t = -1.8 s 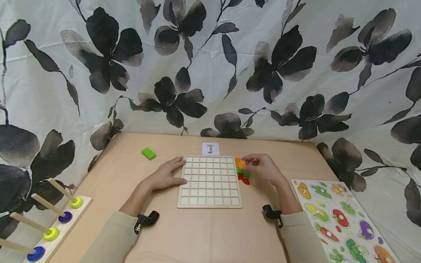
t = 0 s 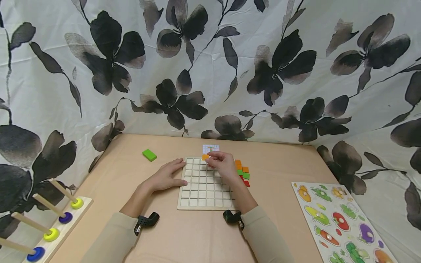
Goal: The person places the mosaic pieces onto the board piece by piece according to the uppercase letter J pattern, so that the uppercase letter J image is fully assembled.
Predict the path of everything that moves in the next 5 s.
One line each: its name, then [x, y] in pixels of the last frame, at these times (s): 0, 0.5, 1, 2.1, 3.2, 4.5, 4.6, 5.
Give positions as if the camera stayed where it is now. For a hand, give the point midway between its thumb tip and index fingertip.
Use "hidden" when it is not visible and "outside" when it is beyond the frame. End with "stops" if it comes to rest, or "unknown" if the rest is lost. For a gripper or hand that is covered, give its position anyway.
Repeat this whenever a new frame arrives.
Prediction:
orange square tile: [206, 157] [205, 162] [203, 165] stops
right hand: [205, 158] [204, 163] [202, 165] [202, 167] [207, 161] [238, 158] [240, 160] [243, 167]

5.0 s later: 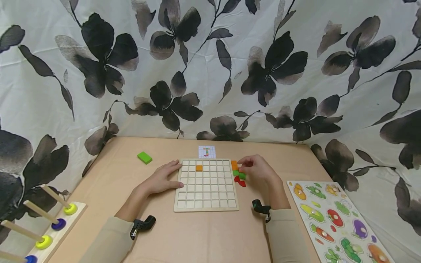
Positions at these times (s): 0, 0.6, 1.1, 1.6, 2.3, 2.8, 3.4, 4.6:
green square tile: [243, 176] [243, 176] [242, 175] [242, 175] [242, 176] [242, 176] [243, 177] [228, 160]
right hand: [238, 167] [240, 174] [240, 175] [240, 176] [241, 176] [241, 177] [242, 178] [228, 160]

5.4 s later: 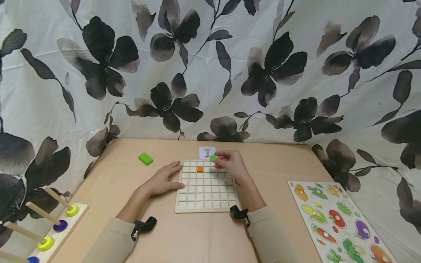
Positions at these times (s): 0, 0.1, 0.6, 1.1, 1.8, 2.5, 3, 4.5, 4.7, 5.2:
green square tile: [213, 158] [212, 158] [208, 161] [208, 166] [207, 168] stops
right hand: [212, 158] [212, 158] [207, 162] [207, 166] [207, 168] [206, 170] [206, 169] [228, 154] [233, 155] [238, 160]

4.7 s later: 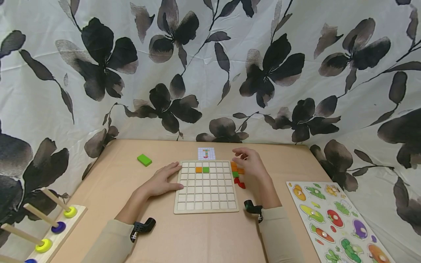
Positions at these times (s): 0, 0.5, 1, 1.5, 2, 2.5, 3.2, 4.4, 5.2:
orange square tile: [241, 171] [241, 171] [241, 171] [240, 170] [241, 170] [242, 170] [239, 165] [222, 158] [212, 163]
right hand: [232, 155] [237, 160] [237, 167] [238, 170] [238, 171] [239, 170] [237, 163] [222, 157] [212, 164]

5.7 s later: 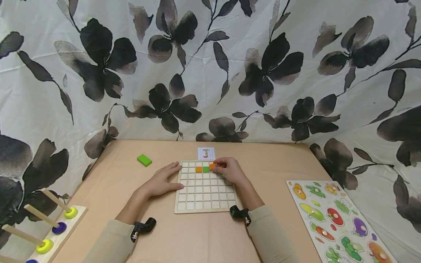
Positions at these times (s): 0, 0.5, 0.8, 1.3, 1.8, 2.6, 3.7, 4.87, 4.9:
right hand: [212, 167] [212, 169] [212, 169] [212, 169] [212, 169] [213, 166] [227, 156] [231, 160] [231, 160]

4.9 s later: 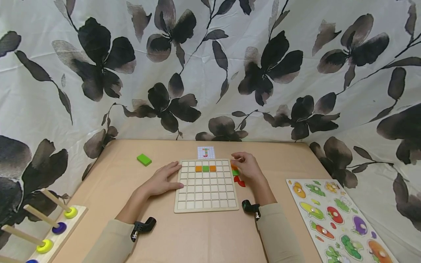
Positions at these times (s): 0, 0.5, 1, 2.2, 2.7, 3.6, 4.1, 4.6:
orange square tile: [233, 163] [233, 163] [234, 163] [233, 162] [233, 162] [234, 156] [230, 155] [224, 155]
right hand: [231, 159] [231, 161] [232, 162] [232, 162] [232, 162] [233, 156] [228, 154] [223, 155]

